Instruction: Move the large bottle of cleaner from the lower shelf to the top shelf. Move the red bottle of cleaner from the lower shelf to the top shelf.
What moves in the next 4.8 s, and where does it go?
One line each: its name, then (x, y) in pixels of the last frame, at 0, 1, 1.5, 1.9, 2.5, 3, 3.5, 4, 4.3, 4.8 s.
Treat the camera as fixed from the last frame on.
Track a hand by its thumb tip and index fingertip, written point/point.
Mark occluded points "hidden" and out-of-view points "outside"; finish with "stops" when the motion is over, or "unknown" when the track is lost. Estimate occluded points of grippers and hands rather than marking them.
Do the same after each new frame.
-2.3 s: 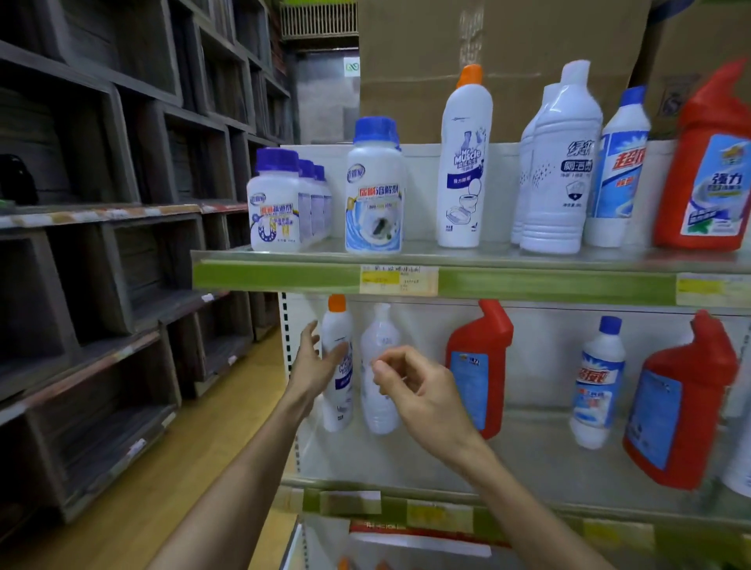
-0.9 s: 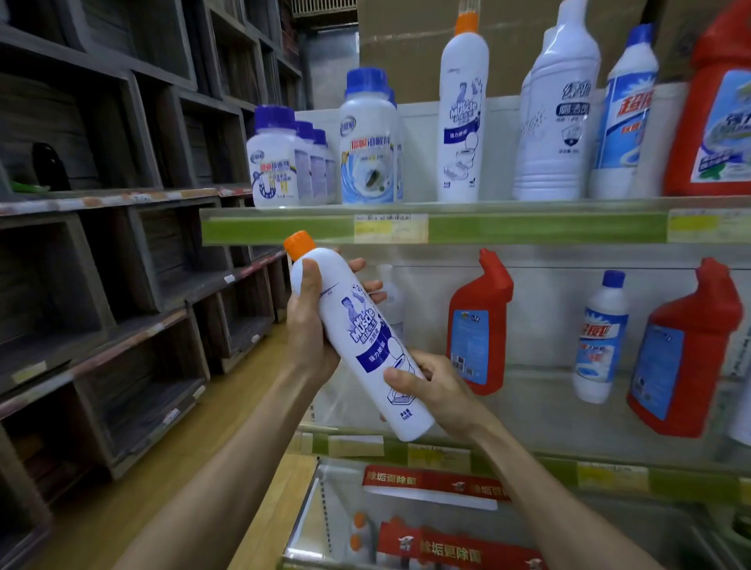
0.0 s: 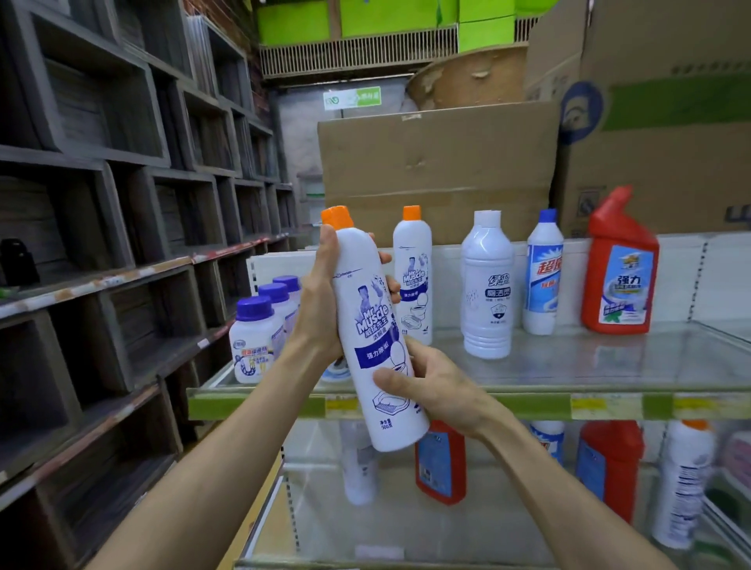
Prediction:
white cleaner bottle with orange cap: (373, 333) (413, 288) stops
red angled-neck cleaner bottle: (608, 468) (608, 468) (608, 468) (608, 468) (608, 468) (604, 475) (623, 503) (661, 438) (667, 366) (673, 336)
left hand: (331, 228)/(386, 250) (359, 368)/(369, 378) (373, 454)/(381, 467) (381, 460)/(390, 464) (508, 440)/(517, 440) (669, 454)/(632, 430) (688, 510)/(657, 475) (748, 399)/(734, 372) (718, 261)/(707, 249) (711, 214)/(721, 225)
right hand: (374, 373)/(368, 348) (401, 319)/(414, 301) (396, 305)/(424, 279) (398, 351)/(399, 355) (582, 511)/(590, 523) (630, 529)/(636, 523) (619, 566)/(652, 484) (678, 505)/(687, 446) (722, 427)/(711, 384) (747, 364)/(694, 344)

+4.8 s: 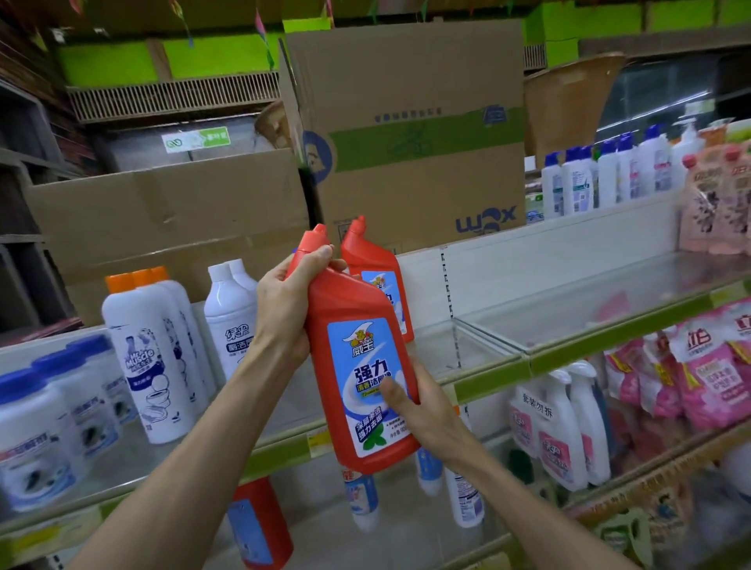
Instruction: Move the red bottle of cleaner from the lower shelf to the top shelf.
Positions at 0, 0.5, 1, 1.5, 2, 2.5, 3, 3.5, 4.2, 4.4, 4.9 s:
red angled-neck cleaner bottle: (358, 358) (392, 311) (398, 299) (390, 302) (386, 299) (387, 297) (387, 293) stops
white cleaner bottle with orange cap: (464, 482) (464, 482) (464, 482) (464, 482) (464, 482) (464, 482) (464, 482) (464, 482) (464, 482) (463, 466) (459, 478)
left hand: (332, 253)/(339, 262) (344, 231)/(361, 242) (405, 340)/(378, 310) (396, 333)/(376, 313) (389, 327)/(371, 308) (381, 327)/(361, 317) (379, 446)/(389, 449) (363, 476)/(371, 473) (423, 500)/(426, 495) (431, 499)/(434, 492) (441, 505)/(441, 496)
right hand: (374, 380)/(376, 361) (415, 336)/(410, 321) (421, 318)/(415, 306) (403, 317)/(403, 306) (397, 310)/(399, 300) (396, 311)/(399, 300) (402, 301)/(416, 285) (407, 328)/(410, 327) (459, 445)/(475, 416) (440, 450)/(469, 408) (435, 458)/(445, 431)

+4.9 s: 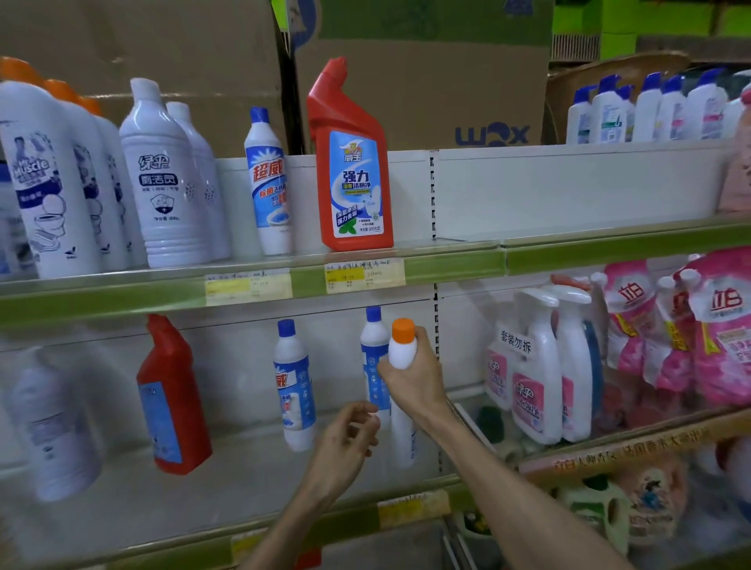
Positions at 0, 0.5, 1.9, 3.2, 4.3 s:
white cleaner bottle with orange cap: (404, 393) (385, 374) (231, 224) (2, 138) outside
left hand: (374, 416)/(378, 409) (341, 400)/(358, 404) (183, 238)/(226, 277) outside/(29, 180) (1, 202)/(23, 207)
right hand: (377, 365)/(394, 335) (357, 383)/(363, 349) (243, 7)/(216, 69) outside/(1, 41) outside/(11, 71)

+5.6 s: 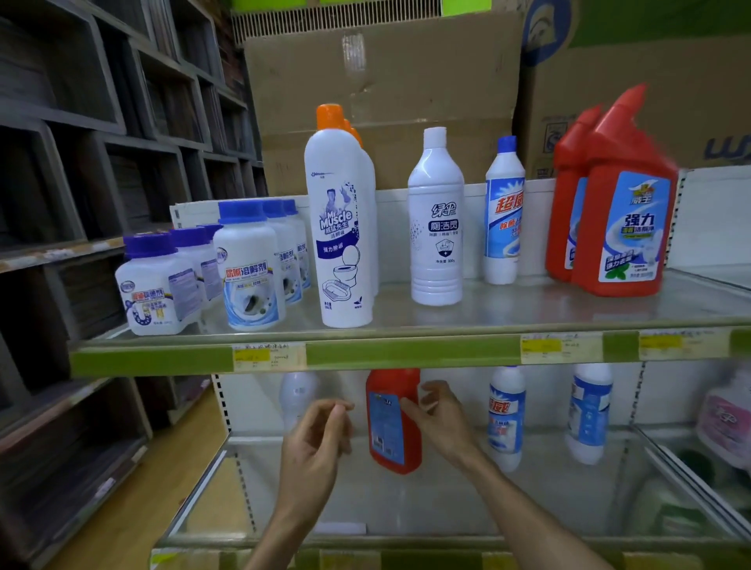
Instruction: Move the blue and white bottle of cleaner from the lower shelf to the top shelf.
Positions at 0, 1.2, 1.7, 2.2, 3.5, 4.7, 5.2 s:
red angled-neck cleaner bottle: (394, 417) (382, 449) (391, 325) (394, 234) (442, 213) (660, 202) (657, 212)
left hand: (340, 409)/(355, 413) (390, 502)/(369, 443) (404, 407)/(371, 357) (370, 273)/(402, 278) (438, 228)/(440, 242) (694, 227)/(645, 227) (686, 238)/(643, 233)
right hand: (402, 400)/(421, 390) (372, 464)/(389, 413) (388, 286)/(409, 238) (332, 22)/(356, 59) (459, 81)/(455, 108) (734, 138)/(698, 141) (726, 156)/(694, 158)

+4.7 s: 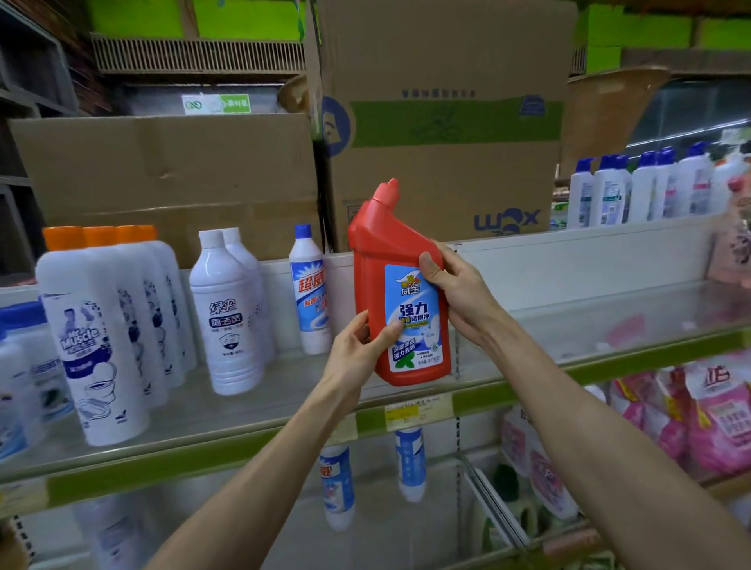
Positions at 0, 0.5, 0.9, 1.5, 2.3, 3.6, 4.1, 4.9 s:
blue and white cleaner bottle: (337, 479) (337, 479) (337, 479) (337, 479) (339, 474) (294, 555) (267, 407) (296, 306)
left hand: (404, 323)/(391, 313) (406, 329)/(393, 317) (350, 336)/(359, 332) (335, 476)/(346, 484) (339, 431)/(337, 425) (226, 482)/(257, 480) (221, 284)/(249, 307) (247, 243)/(248, 228)
right hand: (419, 256)/(414, 248) (422, 265)/(420, 257) (416, 254)/(431, 242) (378, 388)/(377, 397) (373, 517)/(372, 512) outside (254, 498)/(272, 451) (273, 360)/(298, 330)

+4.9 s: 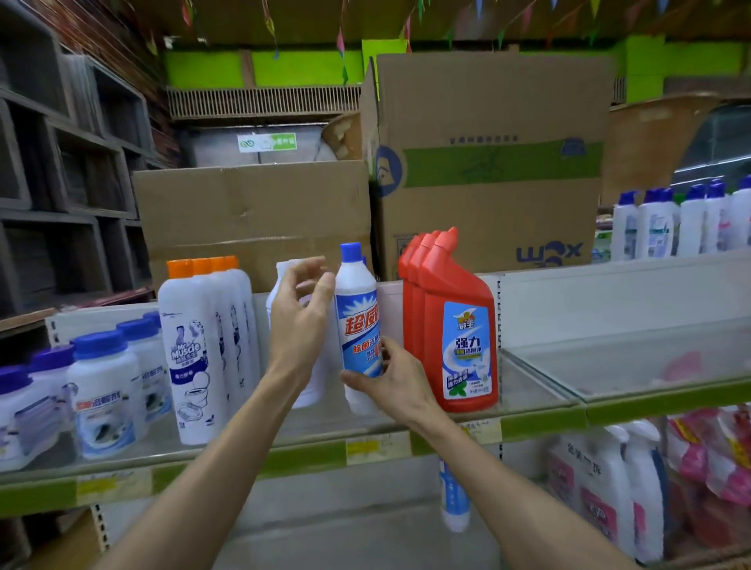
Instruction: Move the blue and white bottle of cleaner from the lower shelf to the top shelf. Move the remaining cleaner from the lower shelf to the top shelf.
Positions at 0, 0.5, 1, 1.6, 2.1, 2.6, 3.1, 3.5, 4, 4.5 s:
blue and white cleaner bottle: (454, 488) (454, 488) (454, 488) (454, 488) (454, 488) (454, 488) (455, 477) (455, 495) outside (423, 488)
left hand: (328, 275)/(329, 263) (332, 380)/(344, 381) (331, 395)/(339, 400) (363, 526)/(365, 539) (367, 470)/(378, 476) (390, 489)/(400, 494) (419, 511)/(421, 510) (453, 528)/(435, 503) outside (402, 529)/(415, 520)
right hand: (341, 377)/(360, 351) (348, 359)/(372, 345) (342, 363)/(373, 345) (337, 346)/(346, 346) (385, 505)/(392, 519) (451, 498)/(454, 504) (438, 459)/(452, 436) (445, 463)/(464, 448) (485, 494)/(481, 501) (423, 390)/(428, 413)

